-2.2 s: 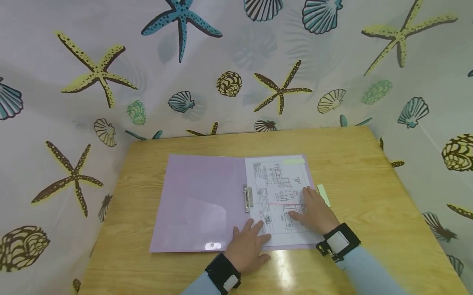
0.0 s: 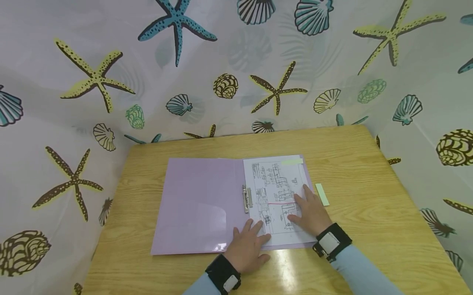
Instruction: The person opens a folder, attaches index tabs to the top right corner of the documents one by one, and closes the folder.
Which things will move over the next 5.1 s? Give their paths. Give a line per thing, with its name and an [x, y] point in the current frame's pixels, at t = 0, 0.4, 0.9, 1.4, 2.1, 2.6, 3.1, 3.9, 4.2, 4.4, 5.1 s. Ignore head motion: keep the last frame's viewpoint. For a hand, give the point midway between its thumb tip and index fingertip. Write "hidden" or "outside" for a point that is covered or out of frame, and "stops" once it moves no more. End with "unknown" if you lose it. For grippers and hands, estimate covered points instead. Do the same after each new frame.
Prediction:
white drawing sheet with straight red line: [279, 201] [282, 200] [283, 200] [283, 198] [269, 194] [255, 191] [240, 195] [238, 202] [238, 202] [238, 203] [242, 199]
left hand: [271, 242] [271, 240] [268, 234] [262, 222] [258, 201] [250, 206] [221, 214] [220, 224] [219, 225] [220, 227] [225, 221]
right hand: [291, 203] [303, 191] [312, 190] [307, 188] [277, 199] [264, 212] [278, 211] [280, 215] stops

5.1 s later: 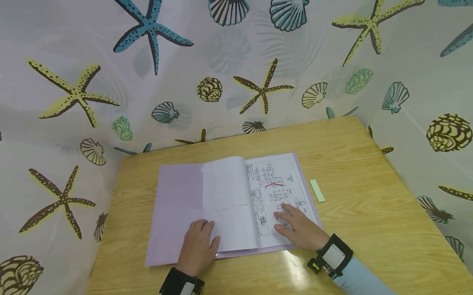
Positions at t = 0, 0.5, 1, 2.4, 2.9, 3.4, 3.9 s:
pale green index tab pad: [318, 190] [318, 190] [315, 188] [315, 187] [272, 212] [268, 225] [267, 225]
left hand: [219, 225] [222, 223] [229, 218] [251, 201] [260, 207] [263, 218] [262, 221]
right hand: [274, 216] [276, 212] [315, 186] [314, 190] [278, 213] [272, 224] [269, 221]

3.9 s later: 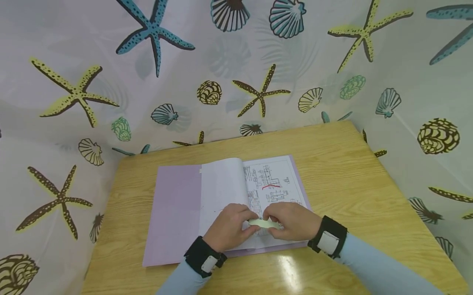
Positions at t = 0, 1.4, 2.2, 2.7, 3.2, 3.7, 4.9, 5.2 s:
pale green index tab pad: [265, 224] [257, 209] [258, 206] [259, 207] [258, 210] [259, 211] [300, 191] [314, 189]
single pale green index tab: hidden hidden hidden [249, 200] [247, 207] [247, 208] [225, 206] [224, 207]
left hand: [260, 221] [253, 208] [252, 206] [249, 204] [247, 206] [246, 205] [226, 203] [226, 205]
right hand: [266, 221] [260, 207] [260, 203] [259, 205] [256, 209] [257, 210] [302, 190] [315, 187]

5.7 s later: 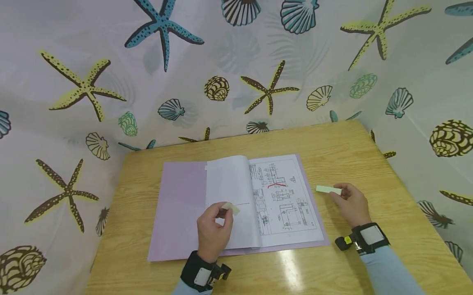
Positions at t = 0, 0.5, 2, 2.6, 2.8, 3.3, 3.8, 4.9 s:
pale green index tab pad: [328, 190] [323, 195] [319, 198] [319, 198] [319, 198] [319, 198] hidden hidden
single pale green index tab: [231, 207] [232, 208] [265, 220] [268, 224] [266, 223] [274, 220] [295, 179] [286, 161]
left hand: [232, 204] [233, 204] [260, 218] [264, 219] [264, 217] [268, 217] [281, 222] [286, 230]
right hand: [328, 188] [322, 198] [265, 219] [272, 222] [274, 221] [269, 217] [295, 177] [284, 159]

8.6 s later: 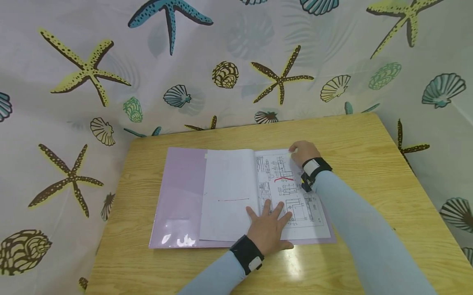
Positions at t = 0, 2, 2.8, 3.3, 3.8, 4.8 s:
right hand: [291, 152] [290, 151] [296, 150] [293, 152] [300, 151] [294, 187]

